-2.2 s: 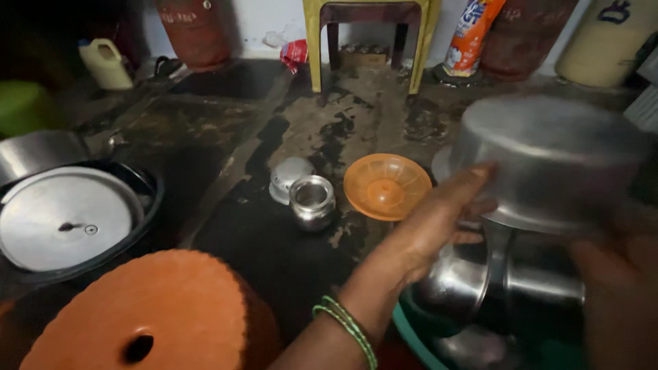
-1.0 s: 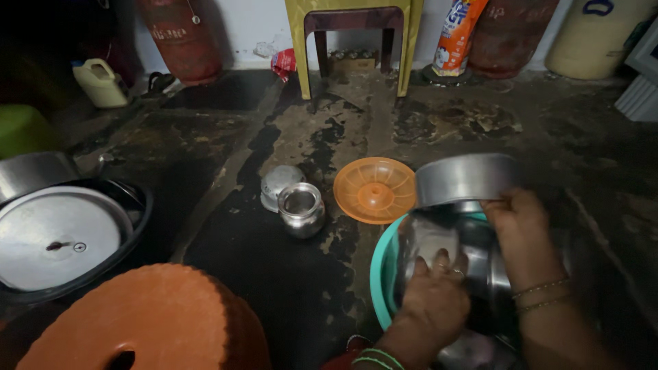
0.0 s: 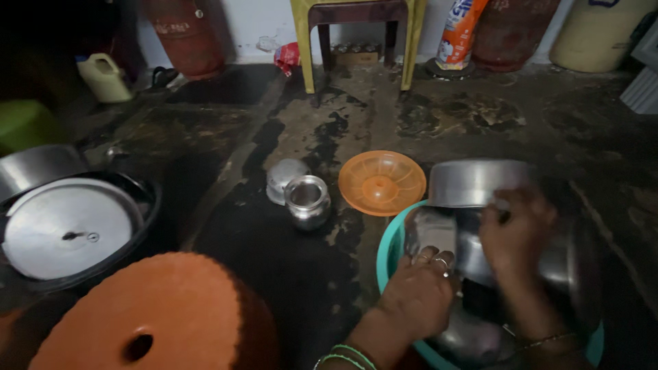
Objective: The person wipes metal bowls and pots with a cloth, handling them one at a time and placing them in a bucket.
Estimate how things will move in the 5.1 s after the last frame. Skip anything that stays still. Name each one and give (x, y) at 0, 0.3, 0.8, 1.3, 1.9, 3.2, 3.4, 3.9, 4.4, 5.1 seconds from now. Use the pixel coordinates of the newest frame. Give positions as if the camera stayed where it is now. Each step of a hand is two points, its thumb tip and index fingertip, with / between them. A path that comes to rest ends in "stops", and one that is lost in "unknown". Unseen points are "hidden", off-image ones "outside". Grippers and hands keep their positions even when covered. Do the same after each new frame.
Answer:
small round steel pot with flared rim: (307, 201) (307, 201) (307, 201) (300, 196) (288, 243) (155, 247) (98, 320) outside outside outside
left hand: (443, 302)/(448, 291) (364, 302)/(365, 283) (268, 287)/(269, 260) (267, 282)/(263, 265) (206, 281)/(204, 263) outside outside outside outside/(8, 366) outside
right hand: (490, 212)/(499, 199) (383, 248)/(380, 241) (287, 266)/(275, 250) (301, 217)/(297, 203) (311, 282)/(294, 273) (176, 253)/(161, 243) (124, 294)/(135, 299) outside outside outside

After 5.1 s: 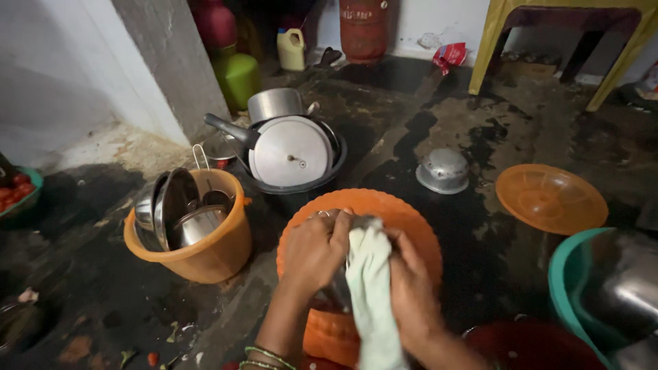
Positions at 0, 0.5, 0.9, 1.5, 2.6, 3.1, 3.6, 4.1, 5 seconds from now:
small round steel pot with flared rim: (339, 269) (360, 280) (380, 270) (364, 254) (367, 252) (383, 254) (387, 262) (389, 260) (354, 247)
pale green cloth: (372, 293) (386, 343) (369, 337) (356, 348) (366, 369) (377, 360) outside (385, 359) (374, 287)
left hand: (347, 212)/(352, 220) (355, 234)/(360, 225) (377, 244)/(376, 231) (372, 244)/(334, 206) (378, 247)/(343, 211) (384, 265)/(387, 232) (384, 264)/(392, 240) (386, 270)/(394, 235) (350, 215)/(354, 223)
right hand: (385, 247)/(374, 232) (374, 309)/(356, 300) (372, 297)/(363, 290) (358, 306)/(365, 272) (358, 311)/(366, 267) (358, 311)/(361, 285) (359, 316)/(359, 292) (361, 320)/(364, 287) (363, 287)/(354, 265)

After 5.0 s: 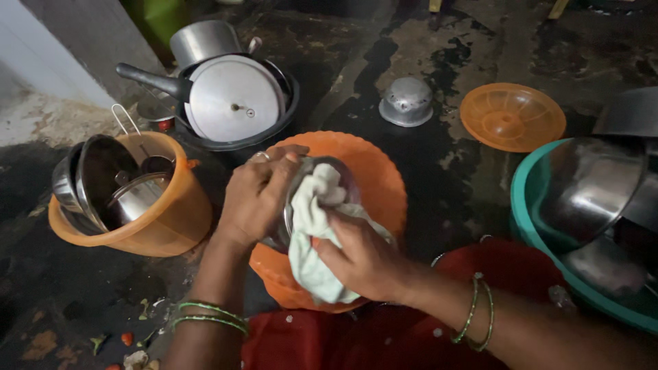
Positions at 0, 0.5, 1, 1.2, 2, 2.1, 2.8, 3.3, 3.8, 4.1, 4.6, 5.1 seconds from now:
small round steel pot with flared rim: (303, 197) (317, 216) (312, 212) (315, 214) (328, 213) (332, 209) (341, 195) (340, 194) (339, 193) (337, 190) (336, 201) (334, 212)
pale green cloth: (321, 236) (373, 220) (348, 256) (349, 264) (357, 270) (357, 267) (351, 284) (368, 251) (346, 289) (352, 283) (337, 308) (360, 286)
left hand: (293, 161)/(301, 170) (329, 177)/(333, 169) (324, 181)/(322, 164) (329, 186)/(326, 169) (340, 192)/(334, 163) (341, 192)/(335, 165) (352, 188)/(322, 148) (351, 195)/(306, 148) (351, 198)/(303, 145) (349, 198)/(300, 144) (342, 197)/(310, 155) (341, 198)/(320, 160)
right hand: (315, 239)/(304, 216) (296, 227)/(294, 213) (285, 229)/(283, 211) (277, 229)/(274, 208) (295, 233)/(291, 208) (291, 233)/(287, 208) (330, 237)/(317, 216) (336, 251)/(324, 228) (332, 256)/(322, 240) (340, 254)/(335, 228) (325, 271)/(313, 254) (309, 252)/(299, 242)

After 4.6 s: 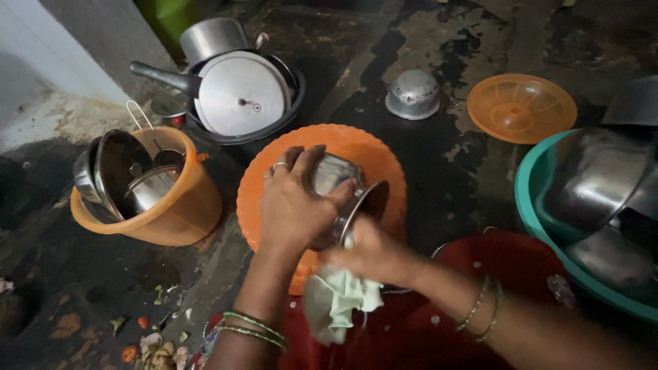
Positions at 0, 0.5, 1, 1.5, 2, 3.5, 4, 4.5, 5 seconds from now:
small round steel pot with flared rim: (341, 193) (340, 203) (337, 203) (341, 206) (342, 205) (351, 206) (354, 204) (352, 208) (350, 214)
pale green cloth: (342, 295) (365, 275) (359, 276) (359, 283) (372, 265) (385, 298) (381, 299) (378, 294) (376, 294)
left hand: (347, 189)/(317, 149) (346, 190)/(327, 153) (344, 199)/(329, 157) (347, 210)/(329, 165) (341, 203)/(323, 161) (287, 189)/(313, 175) (281, 190)/(317, 177) (300, 203)/(311, 186) (306, 217)/(311, 194)
right hand: (331, 259)/(320, 244) (316, 242)/(307, 233) (309, 243)/(302, 221) (330, 241)/(325, 218) (307, 241)/(295, 215) (331, 248)/(326, 230) (339, 234)/(333, 219) (338, 238)/(331, 225) (334, 236)/(328, 227)

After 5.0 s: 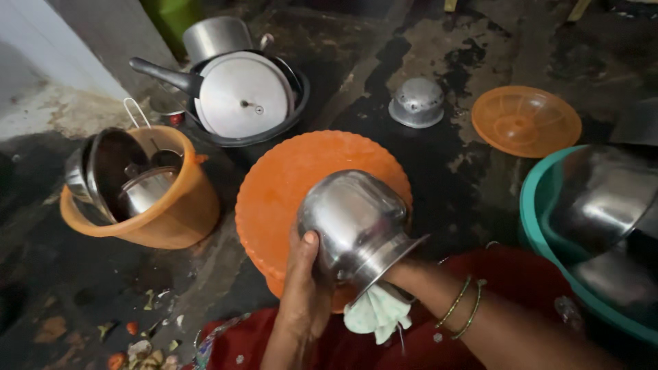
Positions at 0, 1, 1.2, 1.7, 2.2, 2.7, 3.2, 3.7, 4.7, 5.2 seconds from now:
small round steel pot with flared rim: (355, 228) (359, 220) (358, 219) (359, 186) (353, 201) (347, 217) (312, 215) (341, 212) (355, 214) (332, 187)
pale green cloth: (378, 311) (395, 316) (409, 268) (384, 236) (360, 202) (510, 183) (354, 244) (462, 196) (363, 299) (363, 268)
left hand: (309, 232)/(313, 205) (370, 198)/(354, 170) (362, 189)/(350, 166) (352, 175)/(338, 157) (349, 187)/(334, 169) (338, 179)/(329, 162) (336, 179)/(328, 157) (326, 173)/(322, 160) (343, 185)/(339, 168) (350, 187)/(341, 165)
right hand: (336, 249)/(330, 239) (368, 242)/(356, 239) (421, 230)/(406, 220) (355, 296)/(347, 270) (380, 122)/(364, 123) (376, 237)/(366, 218) (367, 164)/(363, 157) (517, 143)/(499, 148) (369, 297)/(357, 270) (371, 267)/(352, 238)

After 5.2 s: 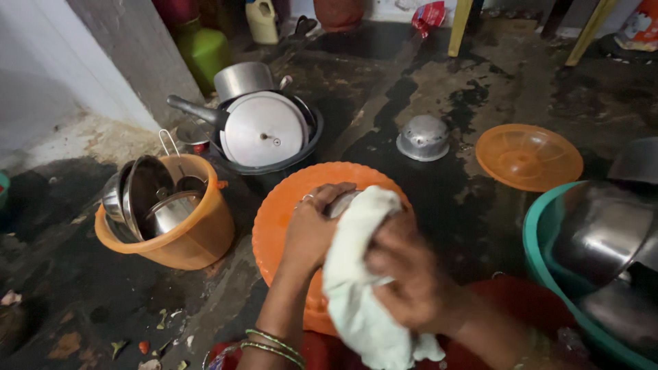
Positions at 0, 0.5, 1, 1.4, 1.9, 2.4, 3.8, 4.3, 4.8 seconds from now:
small round steel pot with flared rim: (342, 208) (326, 211) (340, 218) (352, 224) (353, 232) (358, 231) (325, 225) (330, 244) (325, 234)
pale green cloth: (368, 280) (367, 266) (377, 259) (387, 267) (390, 267) (389, 275) (427, 260) (431, 306) (428, 293)
left hand: (358, 208)/(350, 188) (355, 213)/(347, 184) (361, 216)/(349, 190) (371, 229)/(354, 197) (370, 239)/(349, 204) (366, 228)/(352, 198) (307, 208)/(301, 184) (312, 238)/(312, 206) (316, 226)/(301, 201)
right hand: (375, 279)/(359, 252) (375, 198)/(378, 180) (384, 182)/(384, 186) (395, 201)/(391, 199) (403, 191)/(395, 202) (398, 180)/(394, 195) (436, 202)/(419, 206) (439, 260)/(428, 260) (446, 248)/(432, 245)

